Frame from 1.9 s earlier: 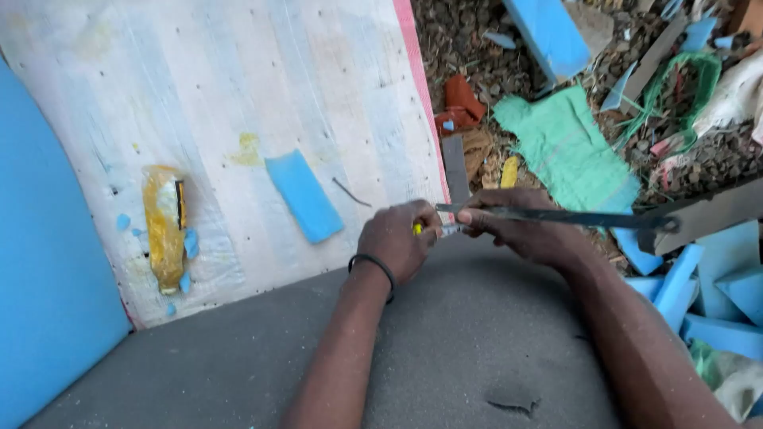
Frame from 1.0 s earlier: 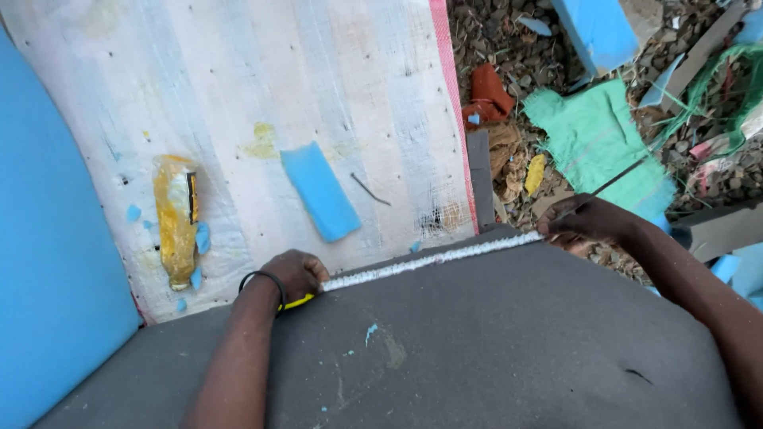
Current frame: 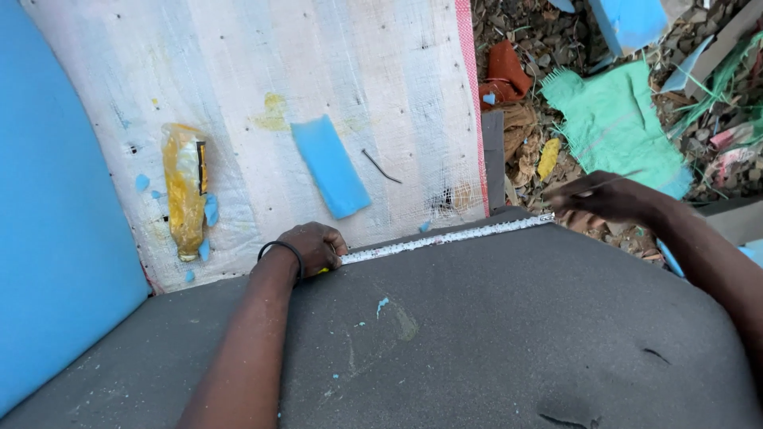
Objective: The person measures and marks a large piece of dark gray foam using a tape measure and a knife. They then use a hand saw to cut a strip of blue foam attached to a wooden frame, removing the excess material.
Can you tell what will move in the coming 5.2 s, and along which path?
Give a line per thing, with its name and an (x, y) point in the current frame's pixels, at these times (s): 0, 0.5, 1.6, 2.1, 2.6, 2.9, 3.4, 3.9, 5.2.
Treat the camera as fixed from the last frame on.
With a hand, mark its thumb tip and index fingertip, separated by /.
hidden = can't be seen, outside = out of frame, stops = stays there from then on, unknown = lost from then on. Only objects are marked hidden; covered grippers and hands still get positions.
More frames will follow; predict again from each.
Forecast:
yellow tape measure: (324, 267) (323, 269) (329, 271) (327, 270) (334, 263) (339, 262) (344, 264) (340, 264) (352, 261)
hacksaw blade: (591, 187) (506, 169) (513, 115) (515, 176) (516, 185) (576, 137) (465, 166) (473, 170) (480, 138)
left hand: (335, 265)/(343, 259) (333, 268)/(342, 261) (353, 270)/(347, 254) (346, 267)/(347, 259) (348, 263)/(354, 257) (339, 262)/(355, 256) (353, 263)/(358, 254) (344, 260)/(346, 256) (359, 263)/(361, 254)
right hand: (558, 200)/(541, 197) (455, 178)/(451, 190) (544, 145)/(536, 137) (542, 216)/(537, 211) (541, 226)/(540, 218) (564, 113)/(544, 138) (428, 205)/(429, 216) (424, 222)/(421, 225) (408, 199)/(423, 228)

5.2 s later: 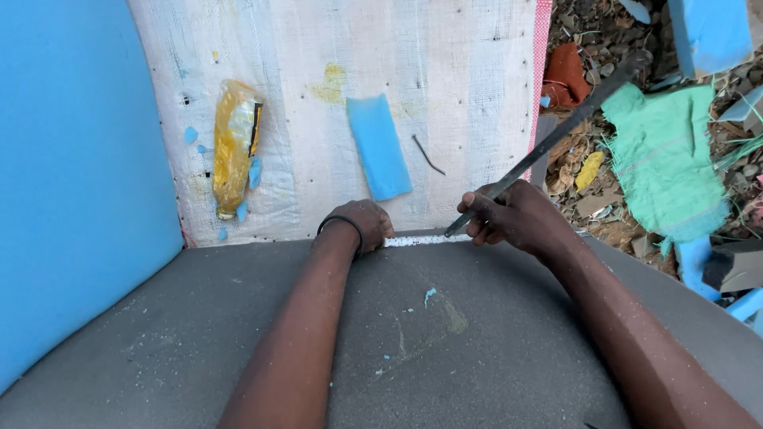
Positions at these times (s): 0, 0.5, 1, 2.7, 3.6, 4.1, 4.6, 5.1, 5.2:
yellow tape measure: (377, 243) (378, 247) (381, 247) (279, 244) (262, 263) (269, 270) (261, 271) (280, 244) (282, 238)
hacksaw blade: (545, 145) (536, 164) (540, 170) hidden (660, 265) (599, 274) (504, 300) (496, 252) (495, 246)
left hand: (384, 247)/(386, 237) (384, 247)/(386, 237) (388, 243)/(390, 231) (281, 245)/(285, 248) (258, 260)/(284, 261) (275, 258)/(284, 261) (289, 250)/(293, 243) (301, 239)/(306, 223) (306, 232)/(311, 213)
right hand: (460, 195)/(468, 224) (472, 220)/(463, 227) (472, 218)/(464, 228) (598, 201)/(590, 183) (580, 210)/(563, 193) (510, 229)/(495, 220) (441, 277)/(431, 265) (445, 249)/(439, 241) (446, 242)/(442, 237)

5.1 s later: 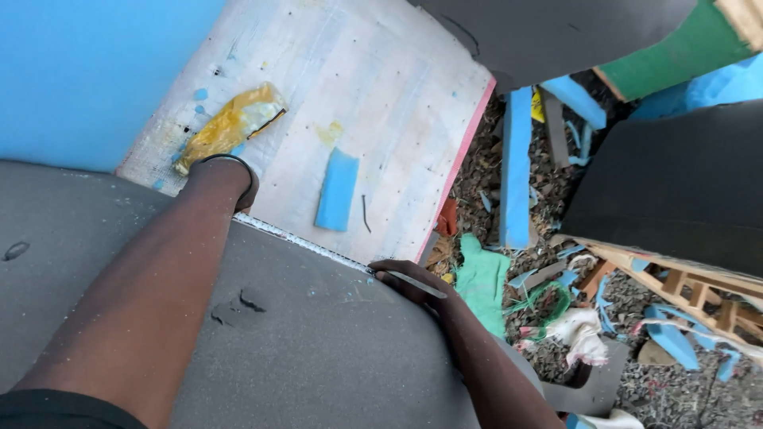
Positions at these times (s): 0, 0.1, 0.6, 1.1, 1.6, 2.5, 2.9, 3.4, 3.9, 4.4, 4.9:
yellow tape measure: (236, 216) (242, 211) (239, 213) (259, 210) (231, 222) (227, 245) (231, 245) (198, 235) (171, 216) (179, 214) (180, 222)
hacksaw blade: (408, 281) (408, 278) (410, 274) (425, 268) (410, 282) (435, 237) (334, 242) (312, 251) (356, 220) (347, 198) (343, 201)
left hand: (249, 224)/(255, 216) (263, 217)/(269, 208) (296, 214)/(300, 197) (255, 225)/(254, 205) (243, 232)/(250, 228) (248, 252)/(244, 243) (252, 246)/(246, 241) (213, 233)/(211, 226) (203, 225)/(199, 216) (199, 223)/(185, 211) (197, 226)/(189, 214)
right hand: (377, 267)/(368, 266) (380, 263)/(370, 264) (376, 264)/(378, 270) (386, 260)/(385, 260) (374, 270)/(373, 276) (390, 202)/(373, 209) (294, 201)/(290, 199) (297, 246)/(291, 249) (294, 183)/(285, 191) (267, 213)/(260, 213) (265, 218)/(253, 226)

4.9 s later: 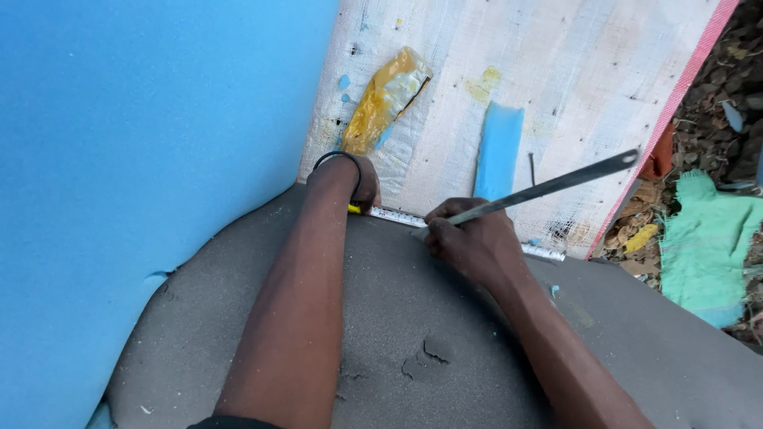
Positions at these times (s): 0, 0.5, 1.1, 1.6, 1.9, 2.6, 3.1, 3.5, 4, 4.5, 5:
yellow tape measure: (356, 209) (359, 200) (377, 222) outside outside outside outside outside outside stops
hacksaw blade: (528, 193) (514, 185) outside outside outside outside outside outside outside outside outside
left hand: (370, 211)/(362, 198) (373, 199)/(369, 188) (408, 216)/(406, 215) outside outside outside outside outside outside stops
right hand: (438, 224)/(425, 229) (428, 221)/(421, 224) outside outside outside outside outside outside outside outside outside

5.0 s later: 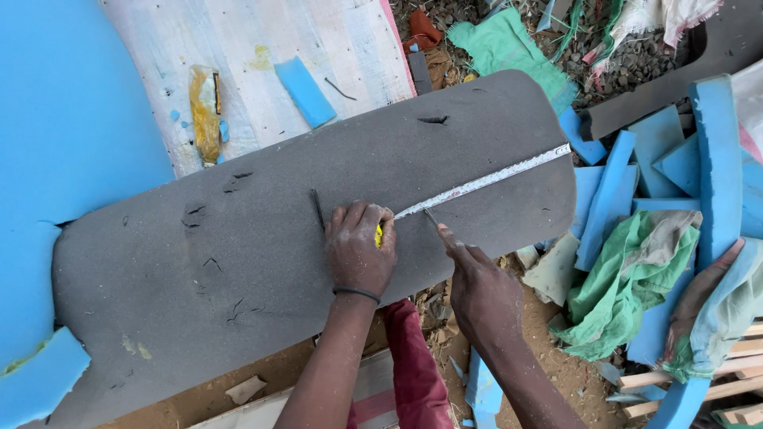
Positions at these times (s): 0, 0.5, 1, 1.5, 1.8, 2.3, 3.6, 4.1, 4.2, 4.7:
yellow tape measure: (379, 234) (378, 233) (381, 231) (378, 219) (246, 277) (202, 303) (217, 293) stops
hacksaw blade: (451, 243) (461, 260) (471, 290) (433, 338) (423, 345) (400, 353) (282, 344) (298, 335) stops
left hand: (387, 222)/(387, 220) (387, 218)/(387, 221) (389, 220)/(390, 220) (392, 215)/(395, 212) (268, 264)/(271, 260) (221, 287)/(224, 283) (229, 284)/(231, 283) (228, 286)/(230, 286) stops
right hand: (460, 264)/(437, 232) (469, 280)/(451, 245) (477, 313)/(461, 272) (434, 348)/(431, 335) (424, 356)/(427, 354) (403, 363)/(406, 364) (276, 346)/(282, 336) (290, 332)/(296, 324) (292, 335)/(299, 326) (299, 341)/(306, 338)

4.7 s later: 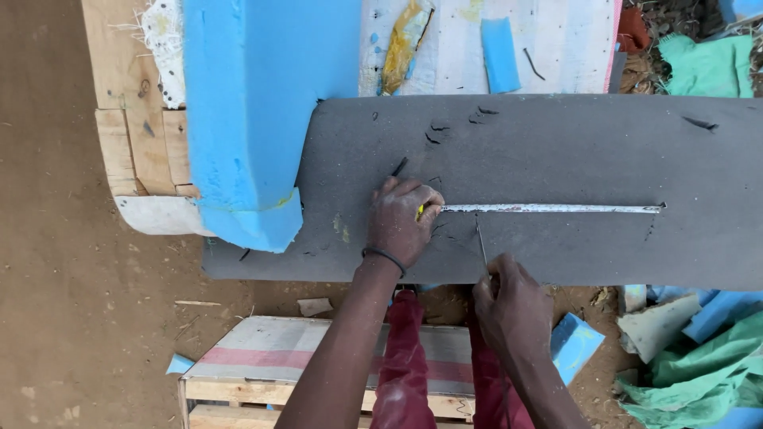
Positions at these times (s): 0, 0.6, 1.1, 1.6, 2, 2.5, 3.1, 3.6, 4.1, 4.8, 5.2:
yellow tape measure: (422, 211) (423, 211) (420, 209) (421, 208) (432, 193) (515, 68) (532, 75) (535, 100) (520, 105) stops
hacksaw blade: (489, 276) (497, 291) (489, 296) (505, 294) (676, 204) outside outside outside outside outside outside
left hand: (434, 207)/(437, 210) (436, 207)/(439, 211) (437, 204)/(439, 209) (437, 204)/(440, 207) (458, 184)/(452, 187) (526, 69)/(532, 74) (543, 72)/(544, 80) (551, 87)/(555, 96) (538, 95)/(540, 100) stops
right hand: (486, 282)/(492, 281) (494, 289)/(499, 293) (488, 298)/(495, 303) (504, 298)/(508, 300) (671, 214)/(675, 216) outside outside outside outside outside outside

